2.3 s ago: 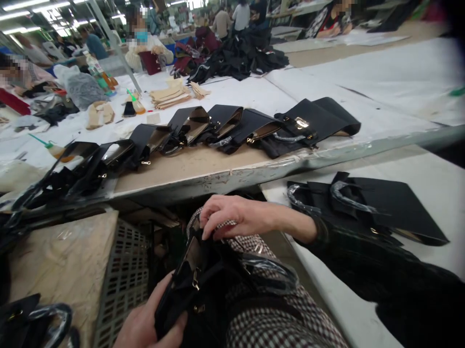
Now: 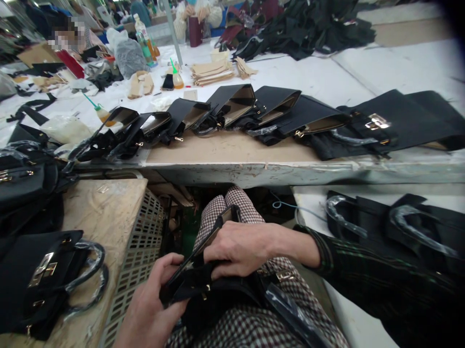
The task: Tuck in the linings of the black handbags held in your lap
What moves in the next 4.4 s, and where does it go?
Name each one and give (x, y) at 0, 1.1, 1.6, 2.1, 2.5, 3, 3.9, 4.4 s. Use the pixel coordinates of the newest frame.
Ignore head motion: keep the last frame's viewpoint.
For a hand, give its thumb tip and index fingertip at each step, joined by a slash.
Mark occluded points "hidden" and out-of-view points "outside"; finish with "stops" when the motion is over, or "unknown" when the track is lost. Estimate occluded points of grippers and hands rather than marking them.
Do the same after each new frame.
black handbag with plastic-wrapped handles: (217, 288) (221, 272) (221, 269) (219, 271) (215, 273) (216, 277) (226, 264) (231, 263)
left hand: (186, 291)/(180, 261) (189, 268)/(193, 254) unknown
right hand: (216, 282)/(213, 271) (225, 234)/(228, 232) (226, 229)/(229, 230) (221, 232)/(228, 231) (224, 237)/(217, 222) (227, 238)/(221, 225) (242, 263)/(240, 219) (286, 263)/(265, 217)

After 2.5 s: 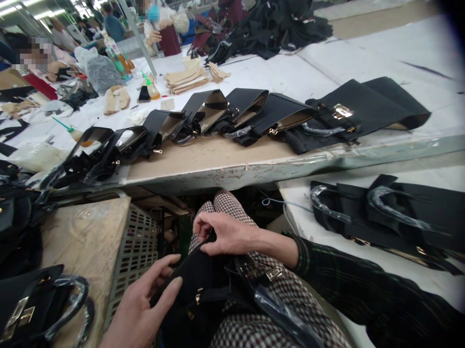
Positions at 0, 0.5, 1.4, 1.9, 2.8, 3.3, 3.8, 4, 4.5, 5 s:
black handbag with plastic-wrapped handles: (198, 292) (199, 297) (208, 280) (212, 279) (243, 258) (240, 255) (239, 255) (240, 256) (249, 259) (241, 264)
left hand: (180, 277)/(180, 261) (169, 280)/(170, 303) (207, 255)/(208, 245) (166, 268)/(187, 243) (220, 235)/(211, 239) (219, 227)/(213, 235) (220, 226)/(215, 236) (221, 226)/(214, 235) (225, 227)/(219, 234) (221, 230)/(215, 237)
right hand: (205, 250)/(196, 235) (208, 251)/(201, 238) (221, 279)/(217, 231) (263, 271)/(242, 224) (263, 254)/(254, 243) (264, 244)/(256, 247) (264, 242)/(257, 245) (264, 241)/(258, 245) (262, 245)/(272, 261) (228, 234)/(223, 238)

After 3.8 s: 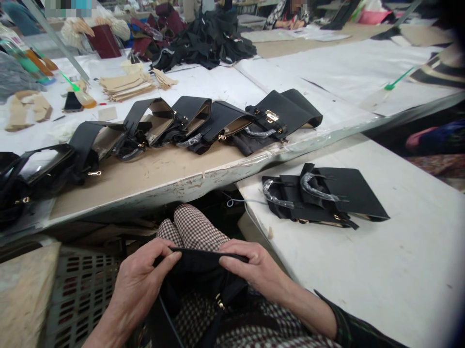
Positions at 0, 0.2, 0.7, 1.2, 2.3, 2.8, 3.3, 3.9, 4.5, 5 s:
black handbag with plastic-wrapped handles: (200, 284) (201, 284) (210, 284) (203, 293) (199, 297) (192, 302) (206, 310) (194, 311) (187, 315) (192, 313)
left hand: (177, 253)/(172, 267) (178, 253)/(173, 265) (183, 253)/(178, 262) (179, 258)/(172, 269) (170, 264)/(159, 285) (159, 284)/(148, 300) (167, 293)/(149, 296) (150, 335)/(169, 270) (137, 337)/(166, 277) (146, 325)/(161, 280)
right hand: (222, 260)/(217, 263) (223, 258)/(219, 263) (221, 264)/(233, 277) (185, 263)/(181, 267) (184, 269)/(176, 269) (179, 262)/(180, 270) (197, 267)/(202, 275) (195, 279)/(194, 264) (205, 273)/(191, 264) (227, 274)/(207, 260)

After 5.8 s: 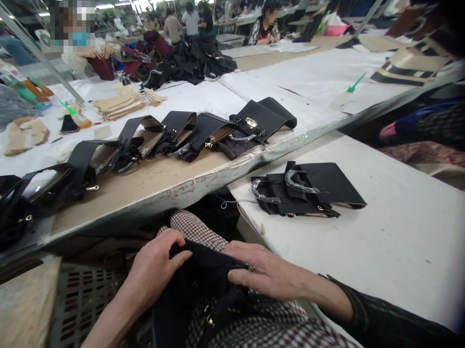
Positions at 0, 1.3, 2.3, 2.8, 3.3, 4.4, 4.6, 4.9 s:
black handbag with plastic-wrapped handles: (200, 285) (210, 274) (213, 274) (210, 275) (205, 281) (205, 271) (207, 266) (207, 264)
left hand: (187, 250)/(182, 248) (192, 254)/(192, 264) (201, 280)/(198, 289) (196, 295)/(193, 310) (174, 304)/(173, 311) (189, 252)/(184, 261) (193, 247)/(187, 258) (191, 241)/(185, 252)
right hand: (231, 276)/(225, 273) (192, 250)/(197, 249) (195, 234)/(199, 239) (194, 232)/(197, 237) (197, 230)/(200, 236) (222, 265)/(217, 238) (226, 250)/(219, 241) (221, 248)/(218, 245)

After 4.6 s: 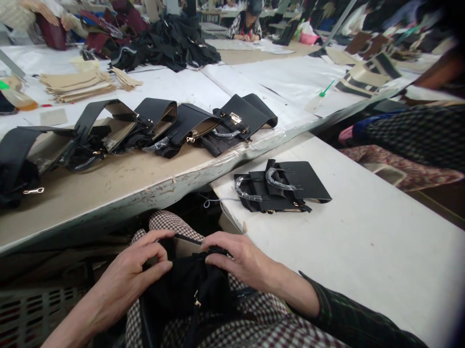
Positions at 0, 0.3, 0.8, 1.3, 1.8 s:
black handbag with plastic-wrapped handles: (187, 282) (187, 278) (187, 283) (189, 283) outside
left hand: (170, 259)/(163, 274) (169, 252)/(161, 265) (174, 249)/(167, 260) (166, 275)/(155, 284) (47, 343)/outside
right hand: (209, 261)/(201, 250) (204, 258)/(200, 254) (207, 250)/(202, 248) (213, 278)/(200, 279) outside

